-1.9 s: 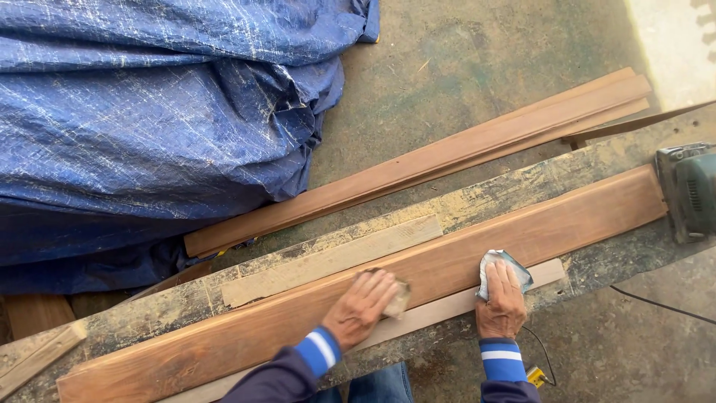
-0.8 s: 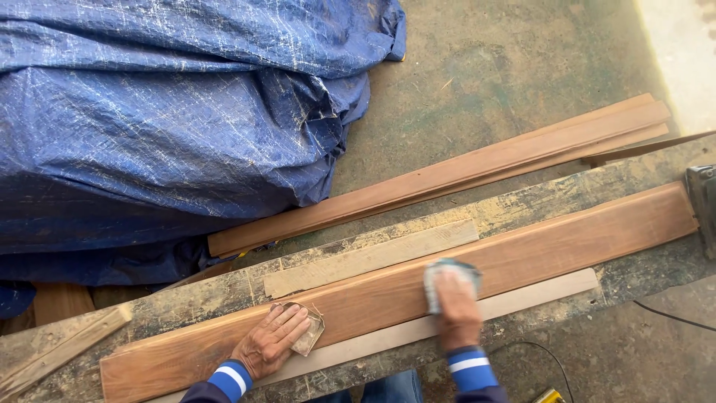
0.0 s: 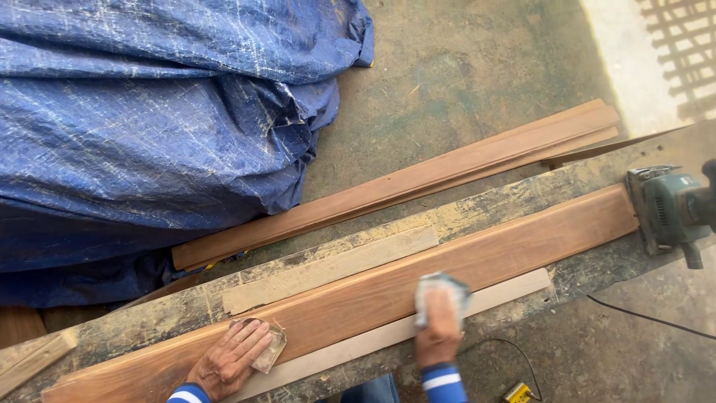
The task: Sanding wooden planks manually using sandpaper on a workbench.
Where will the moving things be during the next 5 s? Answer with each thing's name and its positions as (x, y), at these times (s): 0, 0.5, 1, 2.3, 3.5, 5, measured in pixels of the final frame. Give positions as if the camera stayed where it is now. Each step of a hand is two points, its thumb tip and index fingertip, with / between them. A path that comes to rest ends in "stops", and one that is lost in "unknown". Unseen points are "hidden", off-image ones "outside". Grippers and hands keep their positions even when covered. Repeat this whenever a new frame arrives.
wide reddish-brown wooden plank: (347, 309) (356, 301) (348, 312) (323, 321) (324, 319) (352, 307)
folded blue-white sandpaper: (442, 296) (562, 254) (502, 254) (374, 294) (362, 303) (450, 284)
brown sanding block: (265, 345) (261, 344) (266, 349) (156, 382) (155, 380) (295, 339)
left hand: (255, 362)/(268, 334) (257, 360)/(262, 332) (254, 367)/(267, 338) (138, 400)/(154, 372) (140, 399)/(154, 369) (283, 356)/(295, 330)
right hand: (430, 307)/(431, 287) (488, 263)/(489, 246) (491, 262)/(489, 247) (352, 307)/(347, 290) (346, 309)/(349, 293) (435, 295)/(435, 278)

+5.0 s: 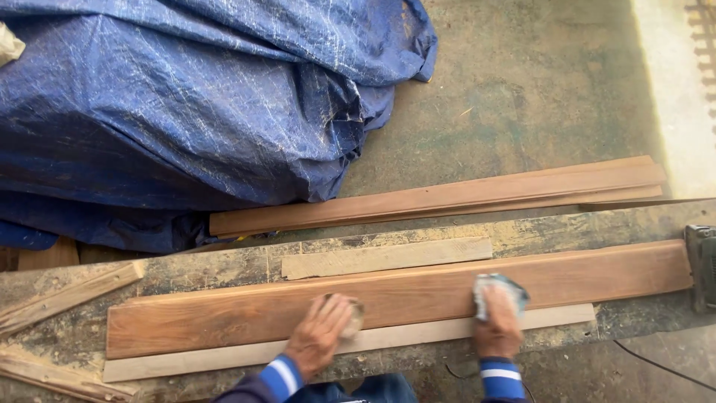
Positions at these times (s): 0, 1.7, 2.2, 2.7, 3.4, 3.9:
wide reddish-brown wooden plank: (403, 297) (328, 311) (303, 308) (316, 314) stops
folded blue-white sandpaper: (500, 294) hidden hidden (322, 307) (330, 323) (335, 326)
brown sanding block: (346, 315) (210, 345) (257, 320) (148, 322) stops
left hand: (332, 328)/(348, 306) (234, 350)/(229, 339) (259, 327)/(263, 309) (147, 339)/(146, 311) stops

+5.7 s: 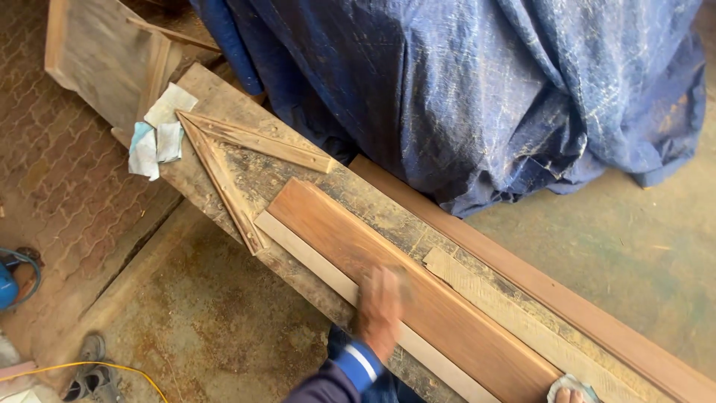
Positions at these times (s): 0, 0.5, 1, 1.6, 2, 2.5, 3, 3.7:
wide reddish-brown wooden plank: (459, 330) (446, 324) (418, 309) (396, 278) (391, 272) (389, 265) (391, 266) (414, 288)
folded blue-white sandpaper: hidden hidden hidden (397, 292) (425, 312) (405, 294) (374, 277) (463, 311)
brown sanding block: (388, 285) (357, 270) (305, 213) (308, 205) (307, 203) (307, 199) (307, 200) (310, 204)
left hand: (392, 295)/(392, 275) (367, 281)/(360, 269) (308, 227)/(309, 207) (314, 223)/(312, 197) (313, 222)/(311, 195) (312, 218)/(309, 191) (312, 219)/(309, 193) (314, 224)/(313, 197)

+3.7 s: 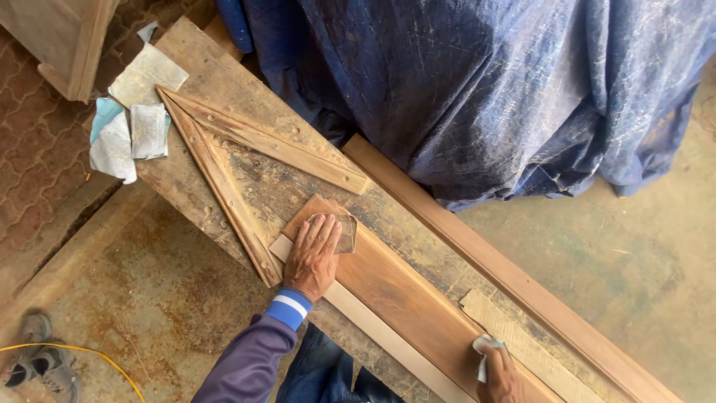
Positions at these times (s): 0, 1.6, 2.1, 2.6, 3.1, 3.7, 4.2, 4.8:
wide reddish-brown wooden plank: (459, 347) (469, 371) (400, 293) (458, 360) (481, 394) (418, 365) (327, 313) (295, 296)
folded blue-white sandpaper: (489, 353) hidden hidden (413, 339) (416, 380) (403, 385) (289, 295) (247, 276)
brown sanding block: (337, 233) (378, 296) (159, 157) (174, 119) stops
left hand: (336, 250)/(338, 221) (382, 315)/(387, 288) (173, 172)/(170, 145) (240, 168)/(231, 135) (314, 200)/(307, 186) (239, 211)/(240, 200) (244, 209)/(221, 214) (246, 213)/(231, 212)

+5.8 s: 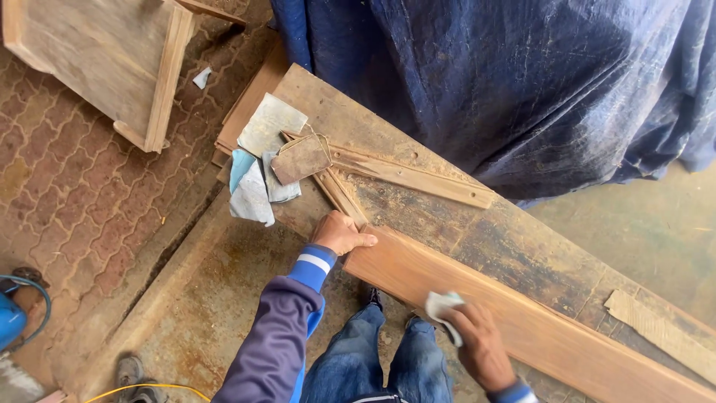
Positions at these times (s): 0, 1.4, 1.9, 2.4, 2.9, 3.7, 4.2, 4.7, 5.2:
wide reddish-brown wooden plank: (548, 341) (665, 394) (671, 397) (653, 392) (640, 382) (483, 289) (512, 295) (582, 324) (627, 356)
folded blue-white sandpaper: (444, 312) (578, 389) (602, 400) outside (656, 363) (430, 239) (522, 282) (516, 281) (507, 284)
left hand: (374, 241)/(354, 240) (442, 283)/(423, 278) (441, 282)/(421, 277) (436, 283)/(416, 277) (449, 304)/(437, 280) (430, 332)/(446, 297) (423, 341)/(445, 291) stops
right hand: (451, 330)/(441, 316) (582, 397)/(574, 380) outside/(594, 391) outside (613, 364)/(617, 344) (420, 256)/(419, 240) (518, 297)/(504, 279) (521, 300)/(510, 280) (509, 311)/(507, 284)

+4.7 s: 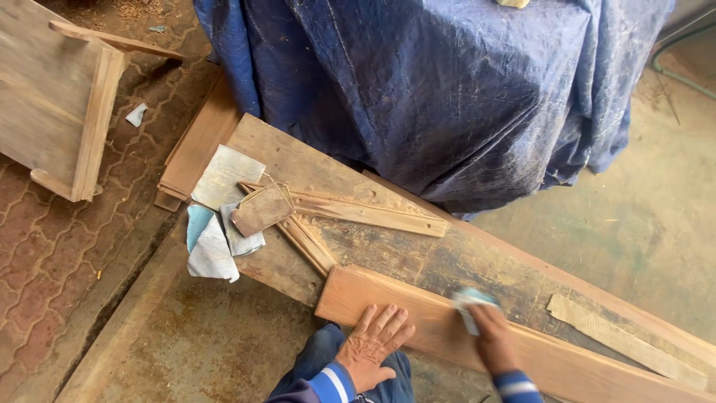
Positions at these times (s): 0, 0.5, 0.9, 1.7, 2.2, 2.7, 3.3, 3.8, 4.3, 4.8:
wide reddish-brown wooden plank: (537, 358) (556, 371) (428, 326) (420, 308) (523, 358) (587, 381) (612, 389) (595, 381) (575, 374) (617, 392)
folded blue-white sandpaper: (474, 306) (466, 307) (449, 268) (336, 261) (435, 267) (536, 332) (625, 363) (580, 347) (607, 356) outside
left hand: (397, 375)/(411, 324) (394, 378)/(411, 325) (399, 365)/(411, 320) (419, 386)/(419, 352) (406, 371)/(415, 328) (434, 344)/(426, 324) (514, 372)/(502, 362) (511, 372)/(499, 362) (508, 371)/(495, 360) (514, 369)/(503, 360)
right hand: (481, 323)/(469, 305) (470, 332)/(466, 307) (470, 295)/(448, 277) (339, 289)/(319, 273) (425, 291)/(412, 271) (539, 348)/(533, 330) (626, 384)/(620, 363) (585, 367)/(583, 351) (609, 380)/(611, 359) outside

